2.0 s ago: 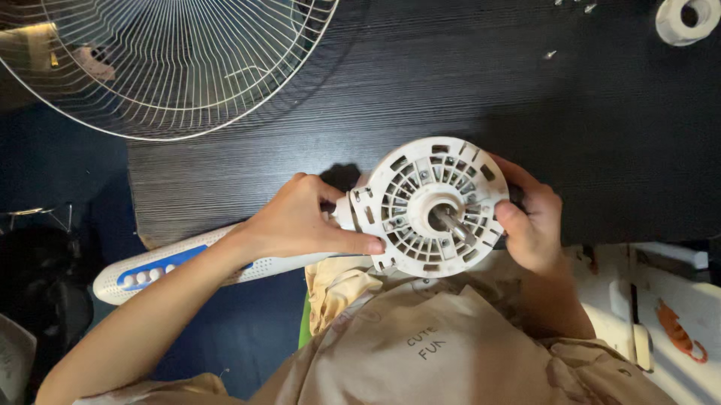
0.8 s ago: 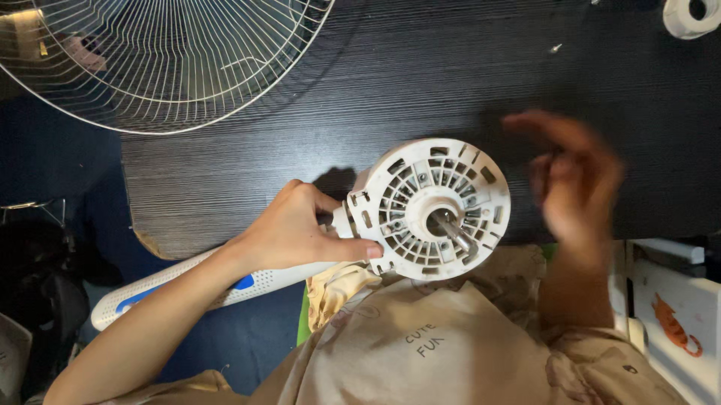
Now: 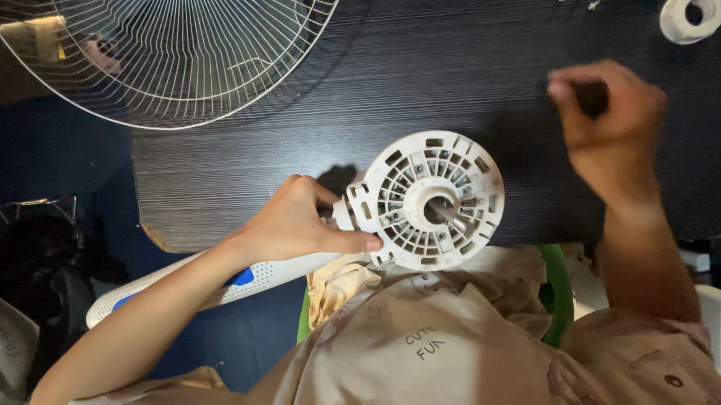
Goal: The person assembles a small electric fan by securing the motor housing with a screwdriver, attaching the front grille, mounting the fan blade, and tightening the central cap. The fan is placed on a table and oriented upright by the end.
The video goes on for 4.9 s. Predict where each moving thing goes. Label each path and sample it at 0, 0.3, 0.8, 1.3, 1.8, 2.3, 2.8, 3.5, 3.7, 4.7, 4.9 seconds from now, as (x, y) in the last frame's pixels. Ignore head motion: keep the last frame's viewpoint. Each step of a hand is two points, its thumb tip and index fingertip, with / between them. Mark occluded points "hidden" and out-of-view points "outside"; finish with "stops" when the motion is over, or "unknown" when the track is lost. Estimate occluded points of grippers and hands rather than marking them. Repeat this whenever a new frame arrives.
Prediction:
white fan body with motor housing: (383, 210) (384, 209) (384, 209) (384, 210) (385, 210) (382, 207) (383, 207) (383, 203) (382, 202) (378, 196) (379, 195)
black-handled screwdriver: (590, 98) (543, 255) (501, 256) (483, 259) (483, 254) (558, 261) (496, 249) (547, 275) (507, 268) (496, 269) (483, 255)
small silver screw: (523, 105) (498, 147) (445, 235) (444, 233) (443, 231) (442, 230) (442, 230) (441, 226) (441, 226) (440, 223) (442, 219)
left hand: (370, 248)/(354, 231) (372, 247)/(358, 227) (373, 248)/(353, 229) (372, 249)/(350, 233) (372, 247)/(349, 234) (372, 243)/(351, 227) (373, 243)/(346, 231) (373, 238)/(346, 230) (373, 236)/(348, 227) (372, 231)/(339, 227) (372, 227)/(331, 229)
right hand: (561, 92)/(562, 88) (484, 235)/(494, 222) (462, 252)/(460, 237) (468, 259)/(449, 235) (461, 250)/(449, 226) (710, 352)/(653, 332) (645, 296)/(585, 291) (554, 291)/(509, 260) (490, 315)/(500, 271) (479, 305)/(501, 282) (481, 302)/(488, 257)

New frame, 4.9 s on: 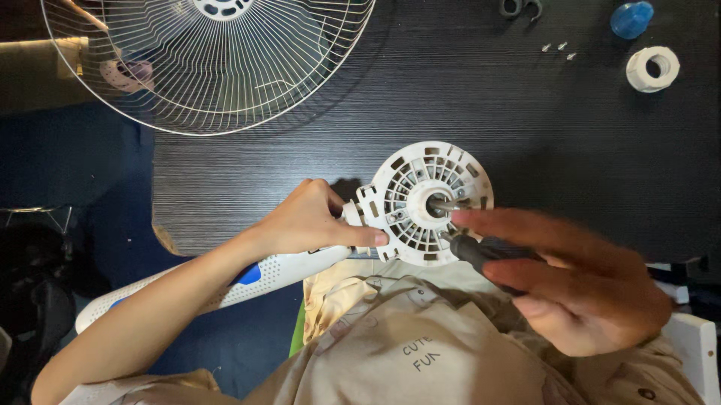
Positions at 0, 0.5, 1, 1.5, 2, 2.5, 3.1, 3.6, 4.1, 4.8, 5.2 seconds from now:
white fan body with motor housing: (386, 213) (385, 211) (384, 205) (377, 197) (377, 195) (376, 193) stops
black-handled screwdriver: (482, 255) (489, 261) (487, 252) (473, 250) (477, 245) (471, 236) (465, 234) (474, 240) (472, 243) (468, 241) (488, 243)
small silver screw: (444, 234) (442, 234) (441, 228) (437, 217) (435, 215) (434, 215) (435, 211) (436, 215) (434, 213) (434, 210) (437, 216)
left hand: (379, 241)/(339, 244) (377, 241)/(338, 244) (376, 234)/(346, 237) (371, 227)/(344, 229) (370, 225)/(342, 226) (369, 221)/(344, 221) (367, 216)/(340, 219) (368, 220)/(340, 219) (367, 220)/(338, 218) (367, 216)/(338, 216) (369, 222)/(341, 217)
right hand: (481, 300)/(486, 256) (490, 300)/(515, 266) (489, 279)/(525, 252) (489, 285)/(503, 261) (471, 278)/(497, 245) (460, 276)/(470, 248) (472, 297)/(476, 249) (456, 289)/(497, 246) (450, 284)/(477, 262) (475, 283)/(474, 245) (455, 266)/(522, 233)

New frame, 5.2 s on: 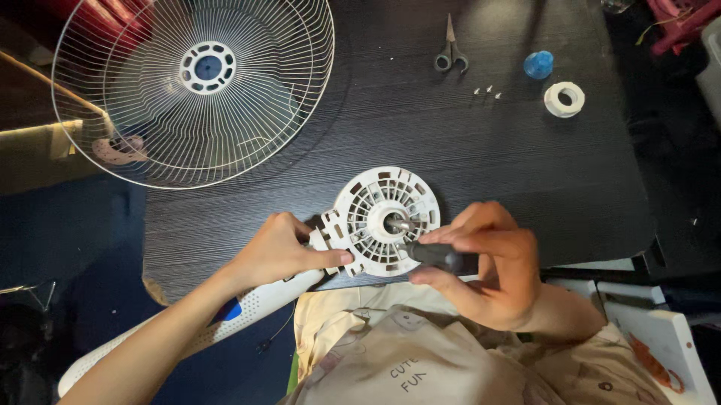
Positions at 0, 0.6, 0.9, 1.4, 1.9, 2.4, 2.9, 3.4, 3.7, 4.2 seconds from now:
white fan body with motor housing: (349, 231) (348, 227) (352, 231) (366, 240) (364, 244) (363, 243) (379, 249) (373, 239) (373, 234) (383, 233)
black-handled screwdriver: (435, 255) (435, 266) (439, 263) (462, 242) (459, 258) (512, 218) (504, 102) (535, 176) (529, 223) (504, 246)
small silver screw: (498, 96) (498, 96) (498, 96) (498, 96) (498, 96) (498, 96) (493, 129) (487, 172) (482, 204) hidden
left hand: (343, 261)/(318, 262) (342, 257)/(318, 259) (345, 257)/(320, 260) (358, 268)/(332, 258) (358, 277)/(332, 257) (355, 275)/(336, 255) (380, 288)/(350, 248) (362, 267)/(341, 249) (362, 268)/(347, 240) (379, 263)/(344, 240)
right hand: (415, 282)/(455, 240) (431, 281)/(446, 256) (446, 275)/(465, 248) (428, 253)/(435, 213) (423, 255)/(416, 235) (479, 205)/(481, 192) (486, 101)/(492, 91) (497, 173)/(507, 169) (484, 213)/(487, 204) (472, 220)/(475, 215)

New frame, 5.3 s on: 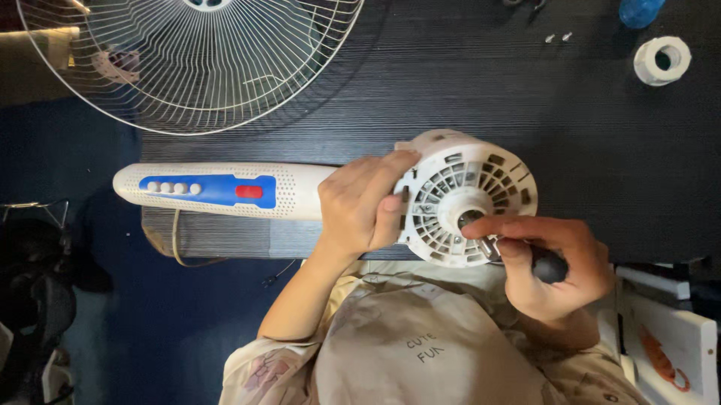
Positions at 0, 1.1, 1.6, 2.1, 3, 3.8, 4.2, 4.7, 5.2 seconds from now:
white fan body with motor housing: (411, 199) (413, 212) (414, 215) (415, 217) (411, 211) stops
black-handled screwdriver: (548, 266) (570, 253) (597, 262) (635, 274) (534, 254) (533, 249) (536, 236) (583, 260) (554, 253)
small silver screw: hidden (516, 228) (496, 235) (492, 233) (484, 229) (496, 217) (501, 210) stops
left hand: (399, 186)/(410, 155) (398, 184)/(409, 161) (394, 182)/(407, 167) (394, 183)/(407, 167) (391, 172)/(407, 160) stops
right hand: (508, 232)/(520, 221) (521, 212)/(542, 217) (502, 222)/(503, 223) (560, 257)/(576, 241) (488, 234)/(504, 217) (499, 221)/(506, 218) (502, 213)/(516, 200) outside/(666, 344) outside/(640, 318)

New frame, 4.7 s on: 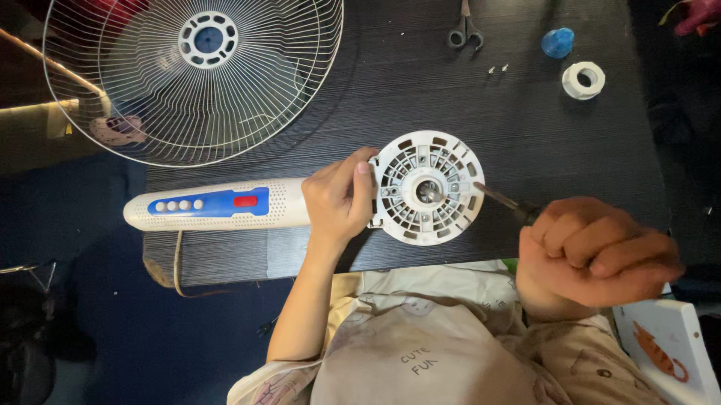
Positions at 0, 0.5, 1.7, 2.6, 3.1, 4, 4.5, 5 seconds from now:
black-handled screwdriver: (525, 211) (503, 211) (490, 209) (497, 202) (496, 205) (492, 197) (509, 205) (503, 215)
right hand: (669, 276)/(601, 264) (636, 251)/(578, 250) (469, 227)/(476, 210) (497, 222)/(512, 214) (486, 223)/(504, 221) (493, 230)/(501, 213) (517, 238)/(540, 219) (500, 249)/(521, 223)

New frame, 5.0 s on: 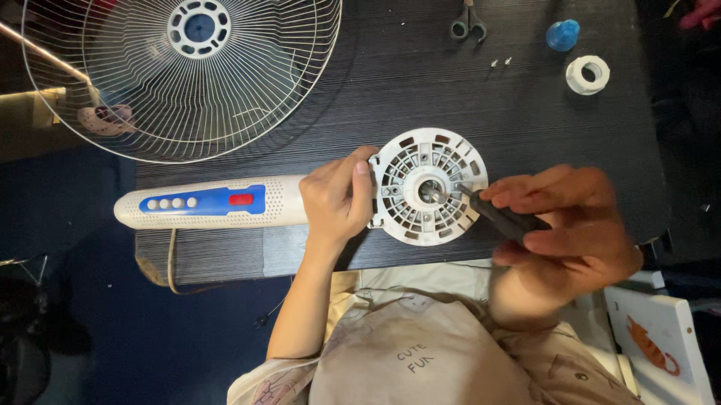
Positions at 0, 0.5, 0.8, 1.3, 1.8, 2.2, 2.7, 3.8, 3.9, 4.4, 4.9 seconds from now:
white fan body with motor housing: (382, 190) (384, 190) (383, 190) (383, 190) (385, 192) (385, 193) (391, 206) (400, 201) (399, 199) (401, 200) (400, 207)
black-handled screwdriver: (502, 218) (509, 198) (511, 199) (507, 211) (512, 205) (513, 212) (523, 249) (510, 70) (509, 70) (507, 69) (465, 181)
small silver screw: (457, 186) (457, 187) (457, 187) (456, 186) (459, 188) (460, 188) (464, 202) hidden hidden hidden hidden
small silver screw: (493, 64) (493, 64) (493, 64) (493, 64) (493, 64) (493, 64) (493, 64) (493, 64) (490, 64) (463, 105) (396, 204)
left hand: (361, 159)/(375, 148) (362, 159)/(375, 149) (363, 157)/(374, 147) (361, 158)/(373, 149) (364, 160)/(375, 149) (363, 161)/(376, 150) (370, 177)/(382, 165) (383, 187)/(389, 175) (382, 185)/(388, 173) (383, 183)/(389, 173) (380, 176)/(388, 168)
right hand: (499, 254)/(521, 227) (509, 220)/(541, 214) (494, 210)/(529, 214) (516, 236)/(537, 204) (534, 230)/(562, 197) (496, 230)/(565, 222) (531, 265)/(577, 268) (497, 66)/(504, 62) (497, 65)/(501, 64) (491, 62)/(502, 64) (439, 202)/(424, 191)

